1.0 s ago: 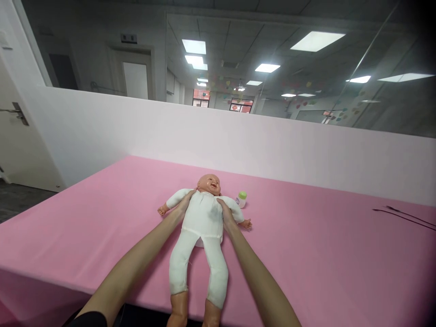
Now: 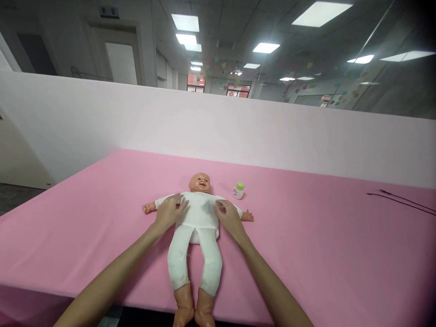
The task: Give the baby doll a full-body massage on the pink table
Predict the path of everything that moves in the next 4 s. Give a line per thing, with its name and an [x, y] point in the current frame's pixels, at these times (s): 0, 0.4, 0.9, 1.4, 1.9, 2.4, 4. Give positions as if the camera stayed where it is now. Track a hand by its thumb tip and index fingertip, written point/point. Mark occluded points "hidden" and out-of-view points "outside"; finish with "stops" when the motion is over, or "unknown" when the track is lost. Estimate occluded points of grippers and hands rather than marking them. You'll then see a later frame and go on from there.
left hand: [188, 202]/[187, 199] [203, 208]/[200, 199] [225, 180]/[233, 183] [226, 172]/[237, 179] [212, 167]/[222, 166] [200, 160]/[215, 161] [195, 173]/[194, 172]
right hand: [215, 206]/[213, 203] [217, 205]/[213, 203] [242, 190]/[237, 184] [240, 191]/[237, 185] [214, 175]/[219, 163] [197, 171]/[199, 158] [211, 176]/[209, 175]

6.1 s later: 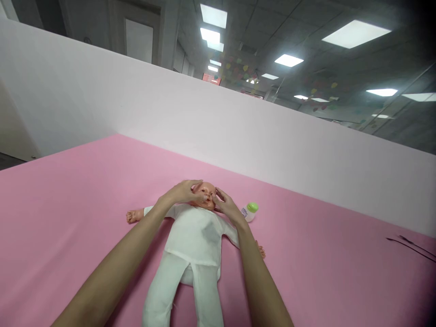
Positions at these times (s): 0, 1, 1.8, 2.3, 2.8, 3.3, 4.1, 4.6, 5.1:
left hand: [206, 198]/[203, 184] [202, 205]/[202, 192] [176, 216]/[177, 201] [150, 217]/[148, 211] [166, 196]/[162, 195] [183, 222]/[186, 215] [156, 196]/[152, 197] [183, 233]/[188, 228] [168, 206]/[167, 204]
right hand: [211, 195]/[210, 186] [207, 204]/[213, 185] [225, 220]/[227, 207] [252, 257]/[254, 252] [250, 219]/[248, 219] [226, 238]/[226, 224] [252, 230]/[253, 225] [219, 245]/[214, 233] [244, 233]/[247, 224]

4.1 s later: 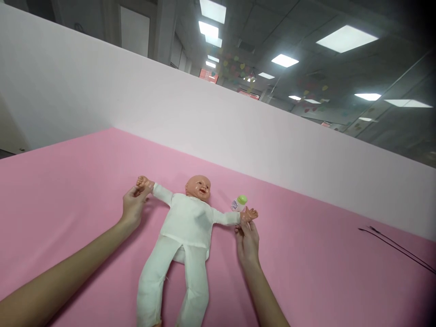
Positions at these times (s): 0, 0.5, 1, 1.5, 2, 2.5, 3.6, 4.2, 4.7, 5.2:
left hand: [153, 187]/[150, 189] [178, 220]/[183, 216] [165, 196]/[164, 194] [164, 196]/[163, 195] [172, 206]/[174, 203] [160, 190]/[159, 191] [154, 186]/[153, 188] [170, 204]/[171, 202] [166, 199]/[166, 196] [159, 192]/[160, 192]
right hand: [241, 218]/[242, 214] [210, 231]/[206, 221] [233, 221]/[236, 213] [228, 222]/[230, 214] [218, 230]/[218, 220] [232, 221]/[233, 215] [244, 217]/[242, 216] [217, 229]/[218, 220] [229, 222]/[228, 215] [232, 220]/[230, 215]

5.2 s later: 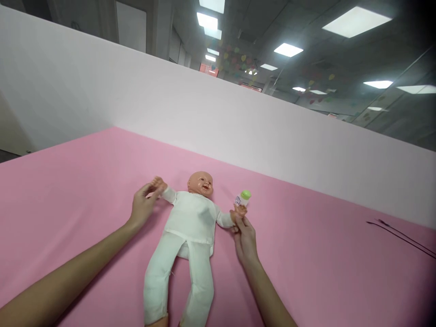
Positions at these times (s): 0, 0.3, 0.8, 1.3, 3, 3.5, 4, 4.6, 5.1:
left hand: [162, 189]/[162, 190] [158, 185]/[157, 186] [173, 199]/[173, 192] [147, 185]/[143, 187] unknown
right hand: [236, 216]/[233, 211] [245, 213]/[241, 209] [225, 222]/[226, 213] [245, 216]/[249, 217] [231, 198]/[231, 183] [207, 197]/[211, 175] [205, 208]/[213, 192] [208, 217]/[214, 201] [228, 221]/[231, 213]

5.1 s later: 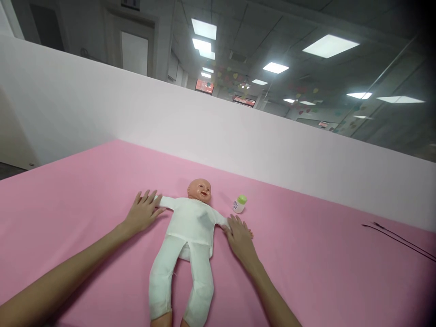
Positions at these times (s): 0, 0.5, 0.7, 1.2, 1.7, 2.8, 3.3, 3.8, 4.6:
left hand: [163, 208]/[161, 195] [155, 194]/[151, 191] [167, 195]/[164, 190] [164, 226]/[170, 228] [188, 184]/[180, 188] [186, 179]/[181, 185] [183, 183]/[178, 189] [165, 230]/[171, 228] [179, 184]/[175, 189]
right hand: [226, 225]/[229, 217] [239, 221]/[244, 222] [236, 217]/[237, 214] [222, 247]/[216, 245] [215, 193]/[214, 199] [219, 190]/[218, 192] [219, 196]/[217, 197] [217, 239]/[215, 231] [219, 198]/[216, 199]

